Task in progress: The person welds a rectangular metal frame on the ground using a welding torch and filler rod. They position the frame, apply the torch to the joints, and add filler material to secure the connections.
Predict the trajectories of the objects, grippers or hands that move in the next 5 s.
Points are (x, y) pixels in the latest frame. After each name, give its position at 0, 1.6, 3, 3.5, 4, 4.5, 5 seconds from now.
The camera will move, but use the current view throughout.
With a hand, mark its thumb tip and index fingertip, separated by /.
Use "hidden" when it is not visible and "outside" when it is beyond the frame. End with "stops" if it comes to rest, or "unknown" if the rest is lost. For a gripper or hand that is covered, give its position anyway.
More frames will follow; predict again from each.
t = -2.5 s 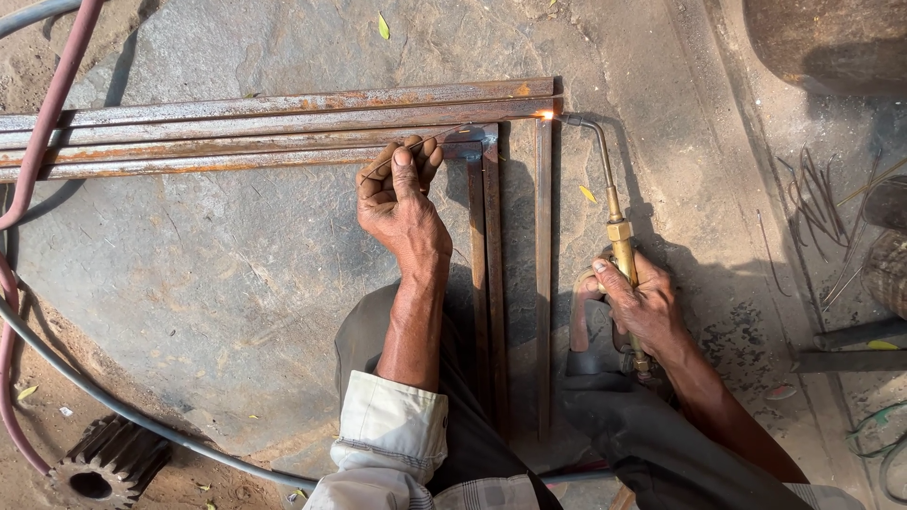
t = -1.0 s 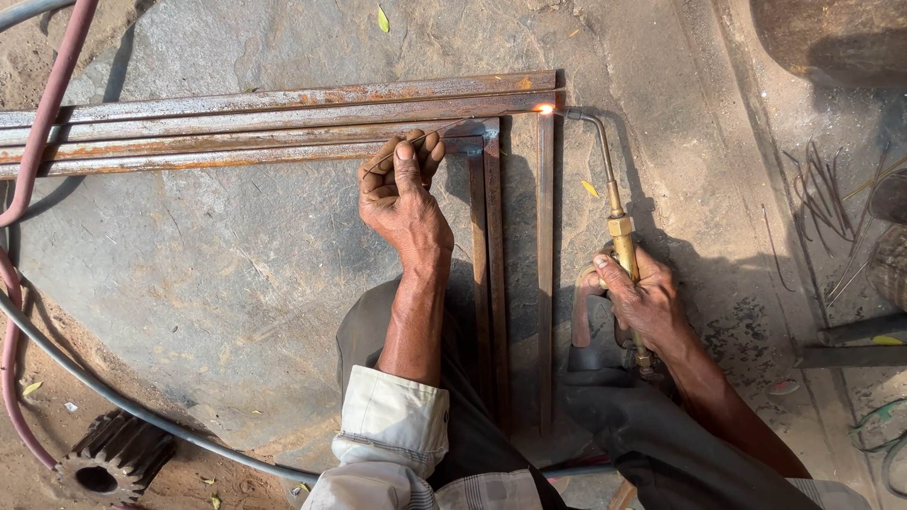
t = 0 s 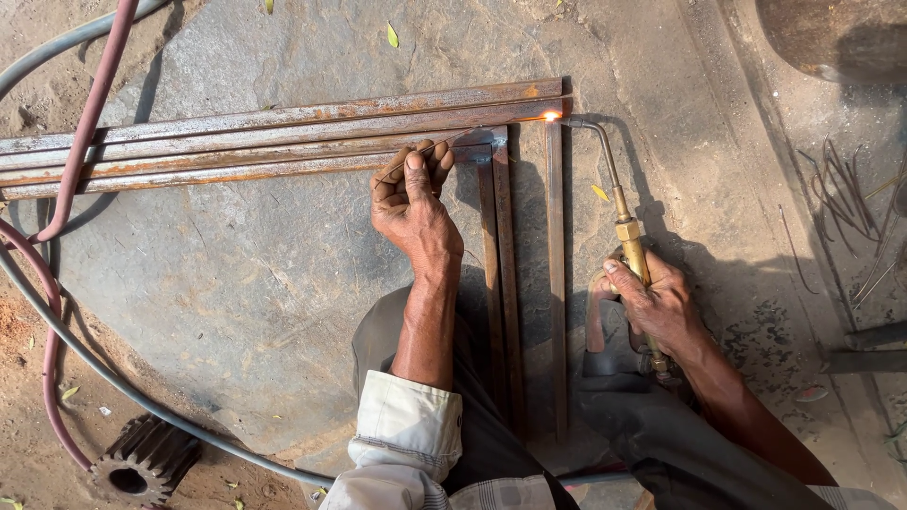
brass welding torch: (626, 229) (625, 229) (727, 296) (737, 338) (745, 341) (749, 344) (844, 457)
thin filler rod: (456, 139) (458, 138) (257, 280) (279, 253) stops
L-shaped welded metal frame: (473, 116) (473, 116) (473, 116) (473, 116) (464, 111) (441, 120) (450, 126)
left hand: (414, 160)/(412, 151) (414, 160)/(414, 151) (269, 256)/(277, 253) (322, 269)/(289, 277) (562, 253)/(458, 223) (529, 247)/(461, 218) (515, 253)/(455, 232)
right hand: (611, 266)/(607, 269) (607, 265)/(603, 268) (692, 328)/(679, 321) (702, 365)/(689, 353) (707, 365)/(695, 354) (709, 365)/(696, 355) (798, 468)/(785, 450)

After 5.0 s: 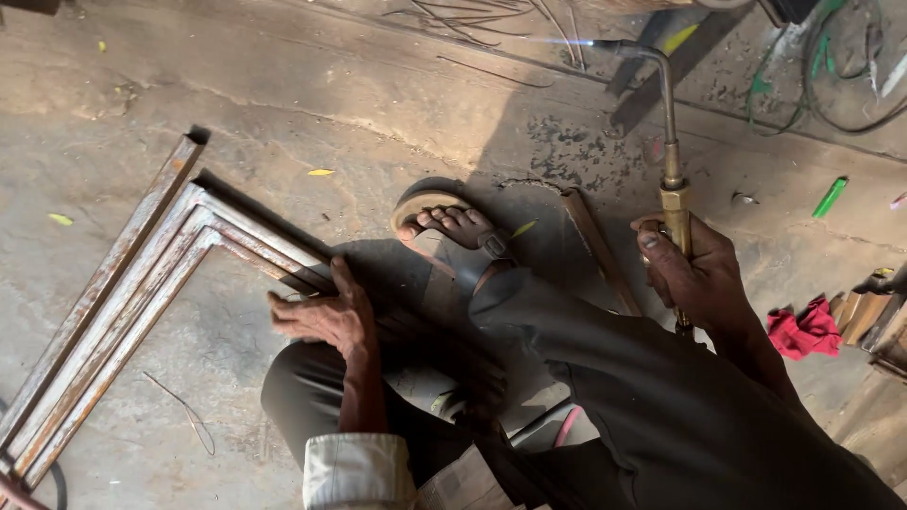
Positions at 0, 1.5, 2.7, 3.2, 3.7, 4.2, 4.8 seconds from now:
brass welding torch: (675, 195) (640, 210) (563, 177) stops
short rusty metal bar: (601, 252) (437, 338) (318, 286) (326, 281) (327, 283) (303, 270) (311, 268)
left hand: (344, 256)/(285, 285) (487, 325)/(480, 329) (332, 228)/(323, 215) (340, 224)/(323, 217) (357, 226)/(310, 215) (338, 225)/(313, 212) (342, 210)/(307, 206)
right hand: (647, 237)/(638, 227) (609, 250)/(604, 243) (551, 227)/(544, 220) stops

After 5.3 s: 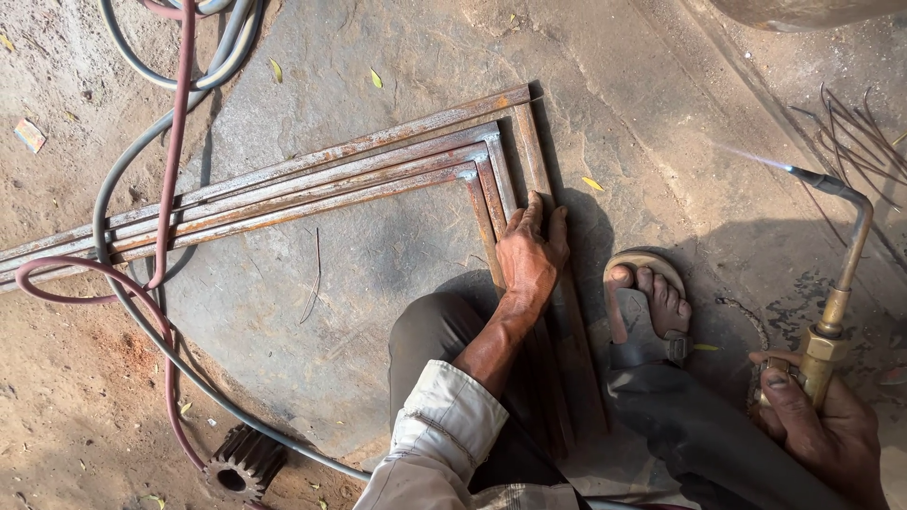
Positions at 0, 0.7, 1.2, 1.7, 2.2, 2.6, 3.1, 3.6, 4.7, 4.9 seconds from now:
brass welding torch: (823, 347) (822, 346) (823, 344) (811, 342) (802, 345) (793, 342) (786, 339) (772, 337) (762, 337) (775, 341)
short rusty metal bar: (564, 269) (564, 266) (575, 304) stops
long rusty metal bar: (220, 190) (220, 190) (220, 190) (224, 192) (233, 218) (226, 218) (220, 219) (221, 220) (225, 230) (228, 229)
left hand: (560, 213)/(532, 192) (563, 211)/(537, 191) (406, 170)/(401, 151) (340, 158)/(354, 148) (351, 192)/(360, 186) (348, 194)/(360, 183) (349, 189)/(359, 179) (348, 188)/(359, 179) (363, 200)/(367, 190) (365, 197)/(365, 190)
right hand: (773, 377)/(758, 362) (773, 377)/(760, 362) (771, 378)/(752, 357) (759, 374)/(746, 358) (757, 377)/(740, 358) (750, 375)/(737, 358) (743, 372)/(726, 352) (734, 367)/(718, 350) (725, 370)/(715, 354) (737, 378)/(722, 362)

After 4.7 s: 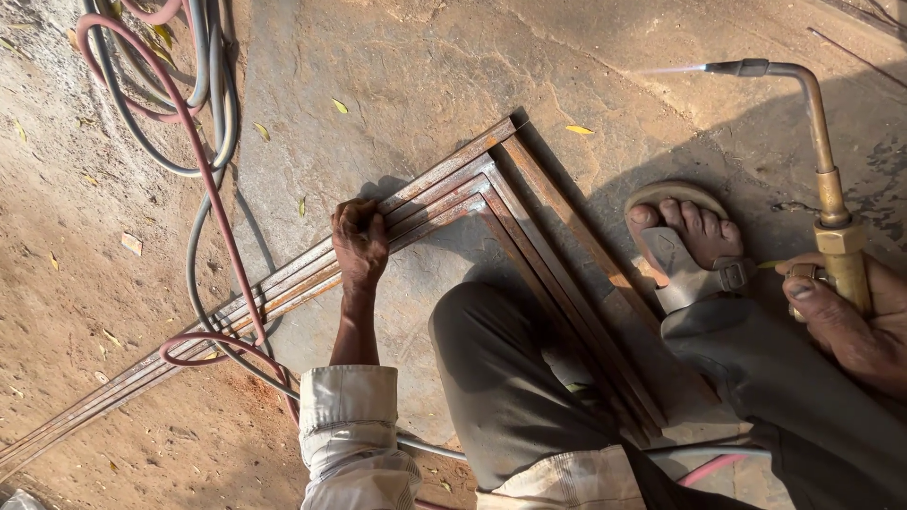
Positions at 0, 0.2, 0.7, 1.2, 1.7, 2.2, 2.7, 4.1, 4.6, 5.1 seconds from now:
brass welding torch: (839, 238) (854, 239) outside (837, 212) (765, 208) (726, 194) (628, 192) (627, 197) stops
left hand: (377, 217)/(377, 207) (379, 212)/(377, 206) (390, 197)/(386, 190) (382, 204)/(380, 197) (376, 213)/(374, 206) (367, 218)/(368, 210) (365, 218)/(364, 215) stops
right hand: (798, 287)/(786, 271) (812, 294)/(794, 279) (889, 300)/(889, 284) (793, 280)/(790, 253) (744, 266)/(743, 252) (710, 251)/(720, 248) (647, 247)/(666, 239) (641, 251)/(665, 250) stops

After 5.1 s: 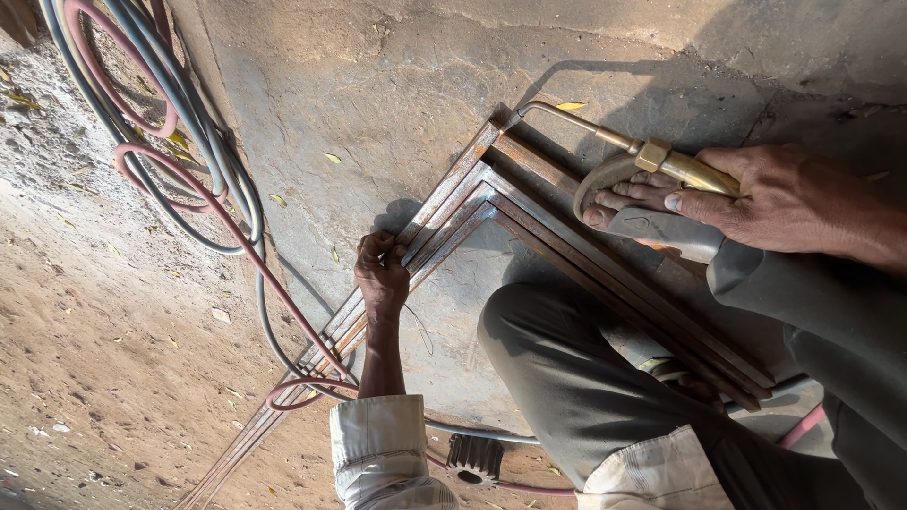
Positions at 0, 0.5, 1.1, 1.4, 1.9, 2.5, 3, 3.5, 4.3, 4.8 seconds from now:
brass welding torch: (652, 156) (652, 152) (691, 117) (696, 115) (713, 109) (736, 101) (670, 132) (648, 140) (641, 141) (638, 143)
thin filler rod: (419, 322) (419, 322) (419, 322) (419, 322) (419, 322) (435, 322) (380, 353) (510, 102) (485, 120) (487, 117)
left hand: (396, 245)/(392, 248) (396, 245)/(391, 249) (398, 247)/(393, 247) (399, 246)/(394, 246) (368, 325)/(368, 326) (446, 352)/(446, 343) (391, 388)/(379, 363) (475, 115)/(483, 93) (451, 130)/(457, 111) (451, 127)/(458, 108)
right hand: (686, 210)/(711, 195) (689, 205)/(717, 188) (702, 184)/(735, 178) (702, 181)/(727, 170) (640, 200)/(645, 178) (714, 181)/(728, 162) (692, 184)/(710, 185) (664, 189)/(682, 199) stops

